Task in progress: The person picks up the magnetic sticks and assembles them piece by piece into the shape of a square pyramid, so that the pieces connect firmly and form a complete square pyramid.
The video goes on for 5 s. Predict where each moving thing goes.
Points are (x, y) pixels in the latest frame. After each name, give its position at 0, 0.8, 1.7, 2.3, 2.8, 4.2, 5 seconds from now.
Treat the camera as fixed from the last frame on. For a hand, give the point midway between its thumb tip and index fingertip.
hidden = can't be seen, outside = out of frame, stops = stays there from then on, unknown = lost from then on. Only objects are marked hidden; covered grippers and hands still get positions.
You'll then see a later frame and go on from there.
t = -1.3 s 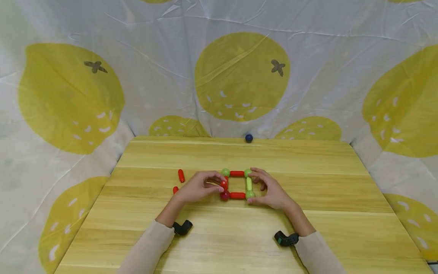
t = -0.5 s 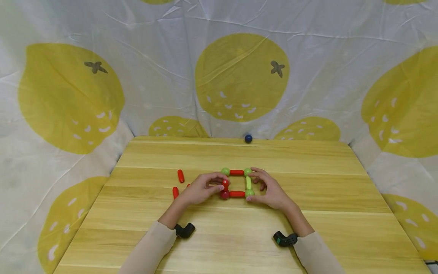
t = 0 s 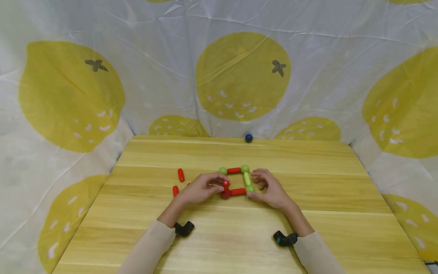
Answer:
red magnetic stick: (226, 186) (234, 185) (243, 182) (243, 181) (246, 180) (251, 174) (252, 167)
red magnetic stick: (181, 175) (181, 175) (181, 175) (181, 174) (185, 171) (227, 180) (236, 183)
left hand: (222, 186) (228, 184) (185, 167) (178, 171) (182, 169) (223, 181) (205, 175)
right hand: (244, 185) (246, 181) (239, 188) (240, 188) (241, 187) (247, 180) (248, 176)

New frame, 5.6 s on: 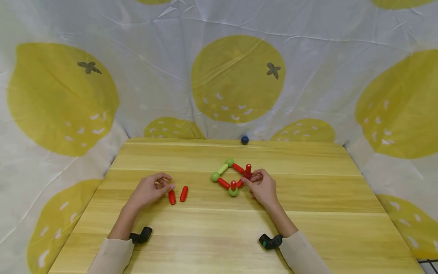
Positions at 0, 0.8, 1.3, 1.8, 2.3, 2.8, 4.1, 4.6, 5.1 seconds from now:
red magnetic stick: (248, 169) (248, 167) (247, 167) (248, 167) (246, 166) (240, 160) (228, 163) stops
red magnetic stick: (233, 186) (244, 189) (243, 188) (246, 189) (247, 188) (251, 180) (252, 168) stops
red magnetic stick: (172, 196) (171, 195) (190, 182) (216, 183) (221, 185) (227, 188) (247, 188) stops
red magnetic stick: (184, 193) (184, 193) (184, 193) (184, 193) (184, 193) (184, 193) (184, 193) (185, 191) (197, 181)
left hand: (168, 185) (168, 187) (185, 180) (211, 180) (216, 184) (222, 189) (183, 185) (183, 192) (194, 182)

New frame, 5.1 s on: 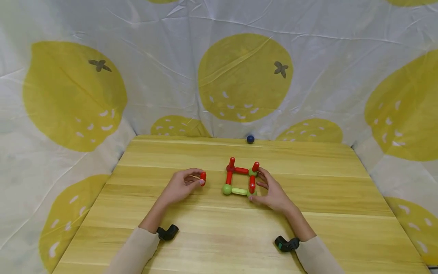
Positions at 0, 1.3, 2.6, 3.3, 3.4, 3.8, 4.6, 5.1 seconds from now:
red magnetic stick: (232, 162) (230, 164) (228, 164) (233, 169) (233, 169) (234, 169) stops
red magnetic stick: (255, 167) (254, 167) (252, 166) (247, 170) (246, 170) (246, 170) (245, 172) (246, 175)
red magnetic stick: (203, 179) (227, 184) (232, 183) (233, 182) stops
left hand: (200, 180) (223, 185) (226, 173) (230, 177) stops
right hand: (249, 183) (252, 188) (249, 174) (245, 177) (244, 177) (243, 176) (244, 172) (242, 175)

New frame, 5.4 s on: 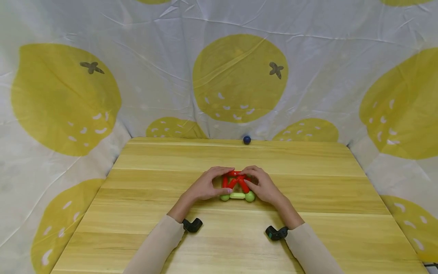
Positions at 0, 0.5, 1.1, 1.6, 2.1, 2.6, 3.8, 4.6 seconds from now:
red magnetic stick: (232, 184) (232, 184) (232, 187) (234, 192) (234, 192) (234, 191) (230, 190) (227, 193)
blue magnetic ball: (246, 140) (246, 140) (246, 140) (246, 140) (246, 140) (241, 146) (230, 172) (235, 179)
left hand: (228, 181) (228, 180) (221, 158) (238, 144) (242, 146) (241, 151) (228, 173) (232, 181)
right hand: (237, 178) (240, 175) (239, 186) (243, 191) (245, 191) (244, 191) (241, 190) (240, 185)

